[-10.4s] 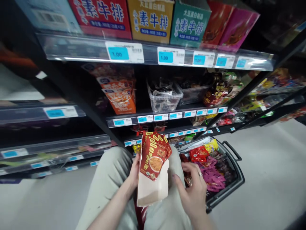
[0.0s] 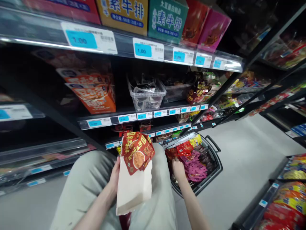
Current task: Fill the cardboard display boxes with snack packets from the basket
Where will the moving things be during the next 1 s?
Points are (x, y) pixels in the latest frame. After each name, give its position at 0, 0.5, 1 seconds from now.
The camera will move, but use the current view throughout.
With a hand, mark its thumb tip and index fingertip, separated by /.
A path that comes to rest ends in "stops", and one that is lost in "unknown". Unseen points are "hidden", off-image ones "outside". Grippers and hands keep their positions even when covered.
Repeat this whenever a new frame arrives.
right hand: (176, 164)/(172, 163) (177, 170)/(174, 170) (172, 152)/(170, 153)

